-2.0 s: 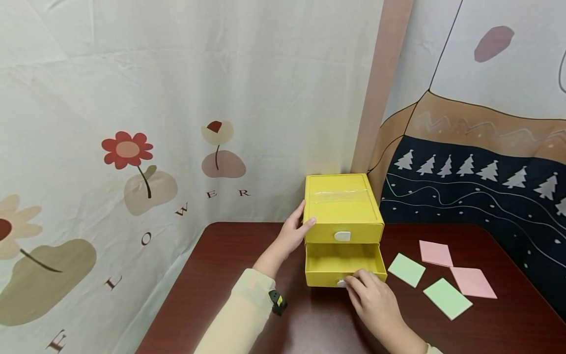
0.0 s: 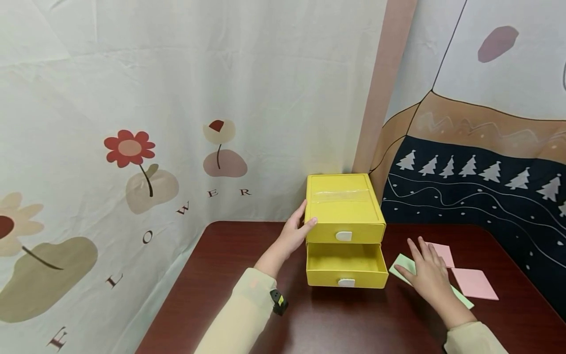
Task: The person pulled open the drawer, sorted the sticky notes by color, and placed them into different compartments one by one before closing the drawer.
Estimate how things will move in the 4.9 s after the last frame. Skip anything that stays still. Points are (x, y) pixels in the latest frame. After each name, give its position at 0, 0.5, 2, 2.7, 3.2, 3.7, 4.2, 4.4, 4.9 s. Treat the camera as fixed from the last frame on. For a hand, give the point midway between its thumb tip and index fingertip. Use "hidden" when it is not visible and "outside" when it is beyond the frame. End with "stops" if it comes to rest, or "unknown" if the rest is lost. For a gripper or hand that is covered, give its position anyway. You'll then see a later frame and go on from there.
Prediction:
right hand: (395, 253) (393, 259) (396, 266) (396, 266) (399, 264) stops

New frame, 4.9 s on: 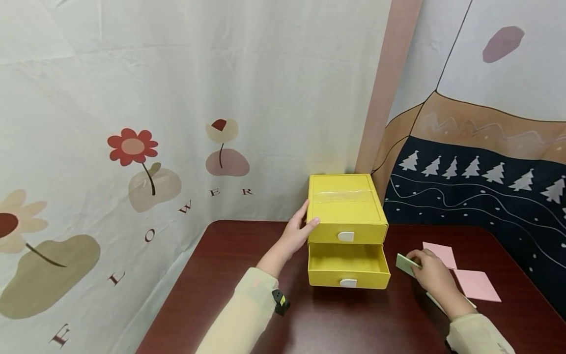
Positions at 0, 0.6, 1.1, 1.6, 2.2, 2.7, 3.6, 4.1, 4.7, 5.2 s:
green sticky note pad: (409, 266) (407, 263) (407, 258) (408, 253) (404, 252) (401, 254) (382, 258) (374, 258) (368, 257) (364, 256)
right hand: (403, 264) (404, 261) (405, 258) (407, 257) (405, 257) (403, 262) (383, 267) (375, 267) (367, 265) (364, 263)

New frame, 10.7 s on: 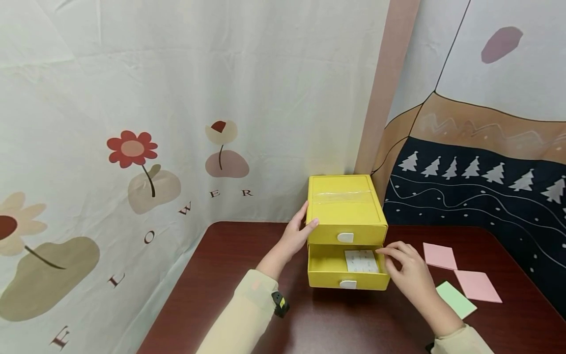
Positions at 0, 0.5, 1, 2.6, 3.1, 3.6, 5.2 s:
right hand: (375, 256) (399, 257) (417, 271) unknown

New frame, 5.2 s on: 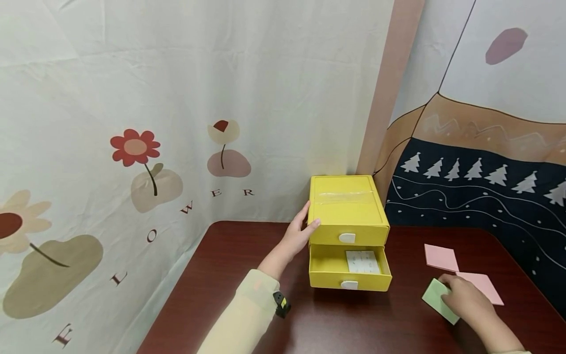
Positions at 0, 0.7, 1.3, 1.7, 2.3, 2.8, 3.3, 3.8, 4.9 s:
green sticky note pad: hidden (435, 295) (423, 286) (416, 277) (412, 270) (407, 265) (404, 259) (393, 260) (362, 260)

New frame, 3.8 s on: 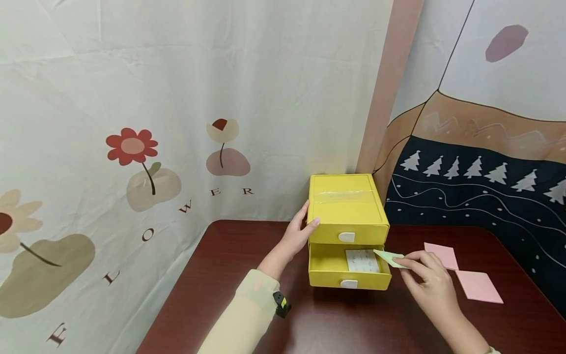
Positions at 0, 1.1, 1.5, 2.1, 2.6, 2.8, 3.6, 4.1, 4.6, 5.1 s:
green sticky note pad: (393, 260) (362, 260) (354, 259) (345, 257) (343, 257) (343, 258) (344, 256) (344, 256) (347, 260) (347, 260)
right hand: (392, 266) (363, 266) (352, 265) (341, 262) stops

